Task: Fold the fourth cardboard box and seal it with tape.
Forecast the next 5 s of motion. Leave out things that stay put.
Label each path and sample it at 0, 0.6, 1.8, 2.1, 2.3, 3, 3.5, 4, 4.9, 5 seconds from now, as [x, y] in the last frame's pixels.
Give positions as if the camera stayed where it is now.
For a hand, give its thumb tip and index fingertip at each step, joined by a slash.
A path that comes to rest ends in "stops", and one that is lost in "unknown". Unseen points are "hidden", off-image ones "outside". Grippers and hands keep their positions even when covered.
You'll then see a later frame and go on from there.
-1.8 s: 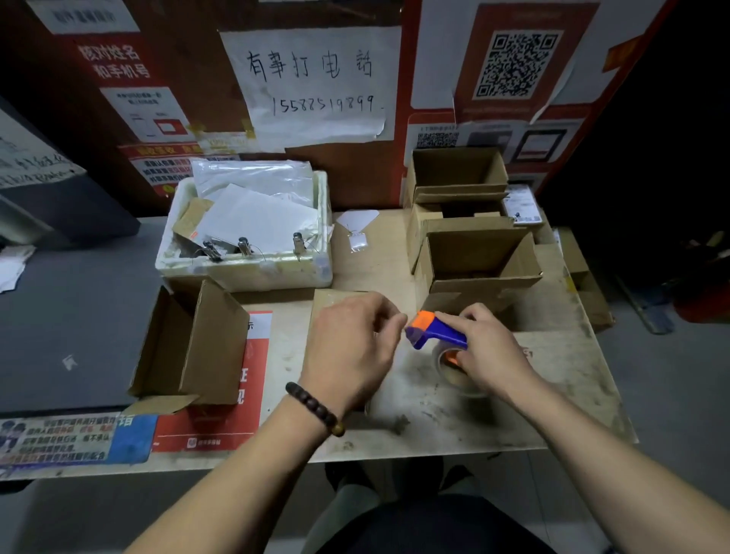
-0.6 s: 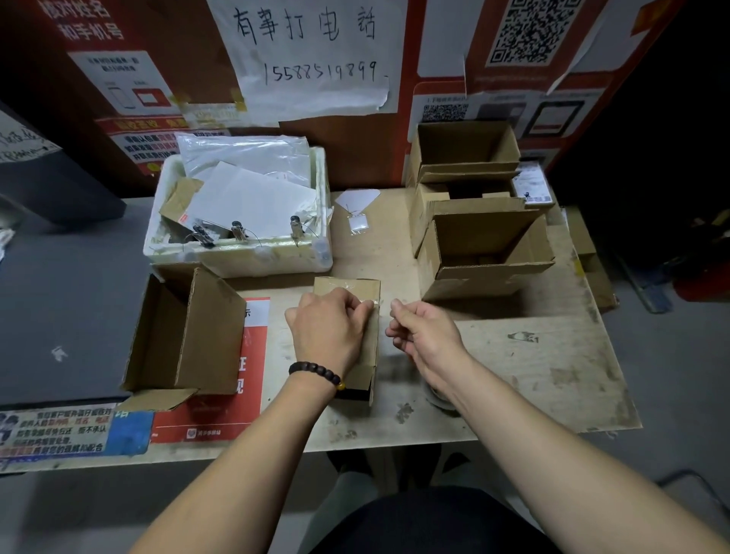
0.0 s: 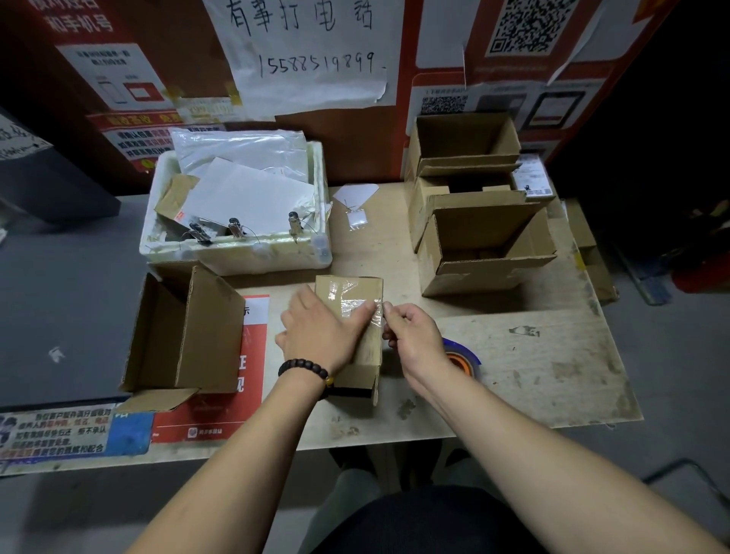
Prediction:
blue and orange tape dispenser with tape roll: [456, 363] [456, 363] [456, 363] [456, 363] [445, 366] [472, 330] [459, 338] [467, 356] [465, 370] [465, 370]
left hand: [375, 300]/[311, 293] [355, 297]/[323, 305] [365, 306]/[333, 308] [368, 307]/[333, 307] [364, 306]/[332, 302] [393, 287]/[409, 310] [375, 297]/[384, 321] [418, 279]/[413, 298] [364, 314]/[364, 330] [371, 321]/[362, 332]
right hand: [385, 305]/[382, 319] [364, 305]/[382, 330] [373, 309]/[387, 338] [427, 325]/[421, 319] [457, 363]/[457, 347] [471, 336]/[446, 276] [465, 335]/[443, 282] [463, 342]/[445, 307] [395, 336]/[405, 337] [396, 336]/[404, 340]

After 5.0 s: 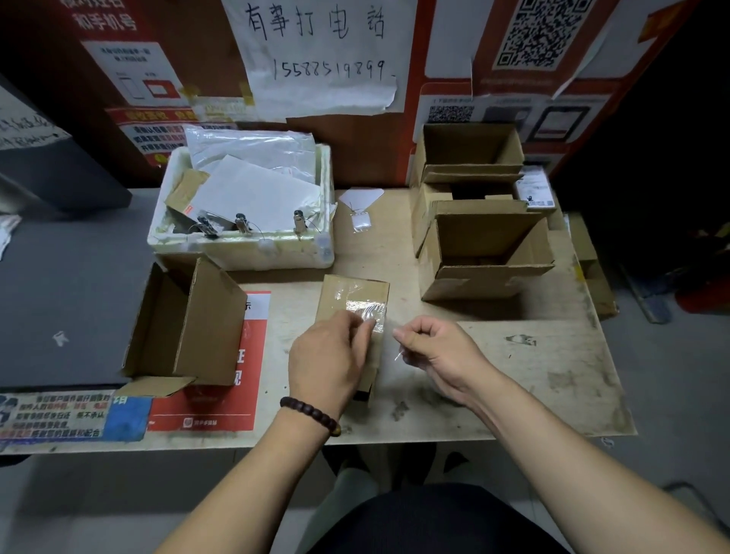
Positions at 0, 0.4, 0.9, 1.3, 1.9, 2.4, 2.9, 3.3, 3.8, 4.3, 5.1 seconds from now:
blue and orange tape dispenser with tape roll: [443, 372] [443, 372] [443, 372] [443, 372] [443, 372] [443, 372] [443, 372] [445, 369] [459, 314] [447, 322] [451, 364]
left hand: [368, 319]/[358, 329] [366, 318]/[351, 340] [377, 327]/[317, 320] [357, 314]/[325, 329] [345, 310]/[327, 329] [344, 314]/[328, 331] [346, 313]/[327, 327] [347, 312]/[325, 327] [403, 295]/[405, 324] [369, 304]/[369, 318] [406, 294]/[402, 307]
right hand: [391, 335]/[400, 340] [397, 329]/[398, 339] [385, 333]/[381, 340] [377, 331]/[375, 343] [374, 318]/[389, 340] [371, 315]/[397, 336] [385, 312]/[393, 333] [458, 358]/[460, 346] [460, 347]/[455, 277] [465, 343]/[446, 287] [444, 334]/[433, 313]

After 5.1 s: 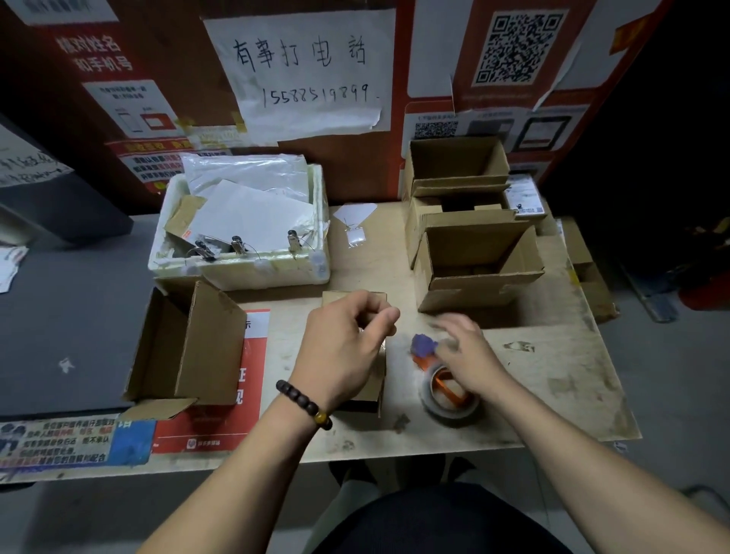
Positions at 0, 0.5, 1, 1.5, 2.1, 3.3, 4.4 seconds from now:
small brown cardboard box with ribbed flap: [352, 347] [352, 347] [352, 347] [351, 350] [352, 350] [359, 344] [341, 323]
left hand: [393, 308]/[390, 321] [349, 337]/[347, 351] [361, 351]/[350, 354] [363, 351]/[352, 356] [380, 355]/[313, 339] [358, 341]/[334, 350] [302, 299]/[307, 326]
right hand: [438, 343]/[427, 323] [388, 372]/[397, 366] [398, 363]/[403, 367] [397, 360]/[401, 366] [389, 365]/[387, 368] [374, 348]/[392, 366] [397, 328]/[388, 317]

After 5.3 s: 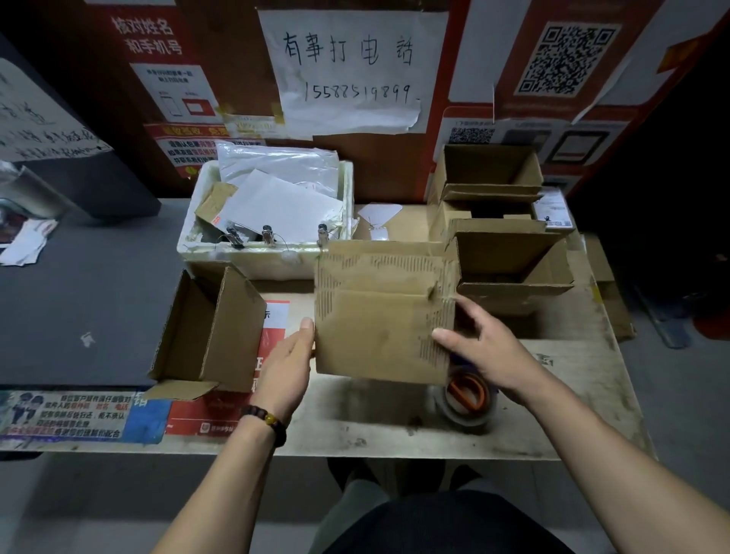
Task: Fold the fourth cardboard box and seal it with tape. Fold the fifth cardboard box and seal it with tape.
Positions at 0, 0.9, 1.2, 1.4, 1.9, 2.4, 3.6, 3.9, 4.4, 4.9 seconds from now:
small brown cardboard box with ribbed flap: [383, 312] [521, 334] [607, 351] [646, 346] [604, 326] [584, 326] [487, 330] stops
small brown cardboard box with split edge: [209, 330] [209, 330] [209, 330] [209, 330] [209, 330] [209, 330] [242, 327] [243, 327] [297, 344] [328, 348]
left hand: [307, 317]/[334, 338] [440, 358]/[437, 340] [514, 363]/[519, 334] [551, 372]/[552, 338] [511, 365]/[510, 340] [506, 361]/[504, 333] [219, 413]/[223, 411] [194, 405]/[185, 394] [167, 321]/[189, 313] [239, 308]/[263, 312]
right hand: [430, 333]/[443, 289] [558, 352]/[558, 341] [640, 380]/[648, 373] [666, 388]/[671, 378] [612, 363]/[619, 346] [609, 364]/[617, 345] [245, 326]/[242, 296] [235, 304]/[229, 268] [264, 335]/[291, 297] [332, 326]/[332, 324]

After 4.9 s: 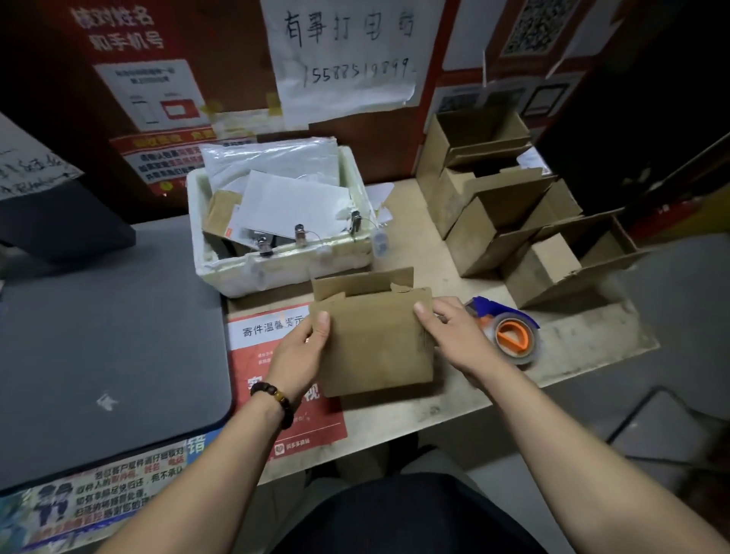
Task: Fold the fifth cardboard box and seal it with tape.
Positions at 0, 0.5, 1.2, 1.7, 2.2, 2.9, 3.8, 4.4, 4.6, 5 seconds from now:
small brown cardboard box with split edge: [372, 335] [379, 347] [393, 335] [388, 333] [391, 334] [390, 331] [387, 330] [392, 333] [395, 333] [401, 327]
left hand: [329, 309]/[335, 310] [344, 328]/[333, 317] [361, 325]/[347, 329] [420, 351]/[368, 316] [419, 363]/[370, 324] [416, 379]/[365, 333] [406, 379]/[362, 336] [371, 342]/[360, 357] [376, 341]/[362, 358] [387, 336]/[375, 355]
right hand: [417, 303]/[408, 303] [434, 341]/[438, 287] [405, 309]/[426, 273] [387, 312]/[408, 328] [391, 297]/[415, 314] [380, 350]/[410, 369] [390, 325]/[420, 324] [410, 318]/[423, 302] [423, 315]/[424, 303] [498, 338]/[503, 296]

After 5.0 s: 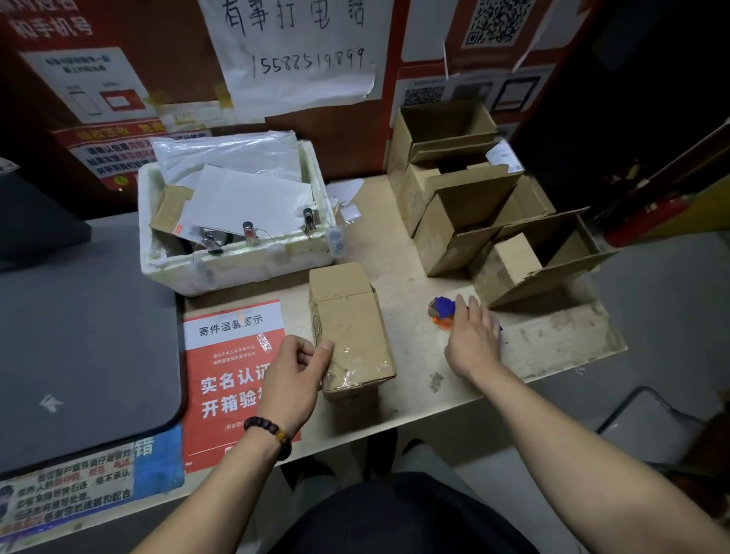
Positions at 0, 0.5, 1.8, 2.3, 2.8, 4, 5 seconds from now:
blue and orange tape dispenser with tape roll: [462, 319] [448, 338] [423, 291] [425, 344] [419, 335] stops
small brown cardboard box with split edge: [350, 329] [359, 320] [357, 315] [357, 315] [357, 315] [345, 316] [345, 316]
left hand: [327, 339]/[316, 358] [339, 331]/[322, 342] [373, 277]/[370, 288] [345, 263]/[348, 274] [290, 278]/[292, 285] [296, 301]/[294, 309] [314, 301]/[315, 312]
right hand: [456, 340]/[463, 296] [447, 335]/[458, 313] [447, 293]/[421, 254] [431, 336]/[418, 315] [328, 280]/[339, 282] [339, 294]/[343, 272] [328, 291]/[349, 251]

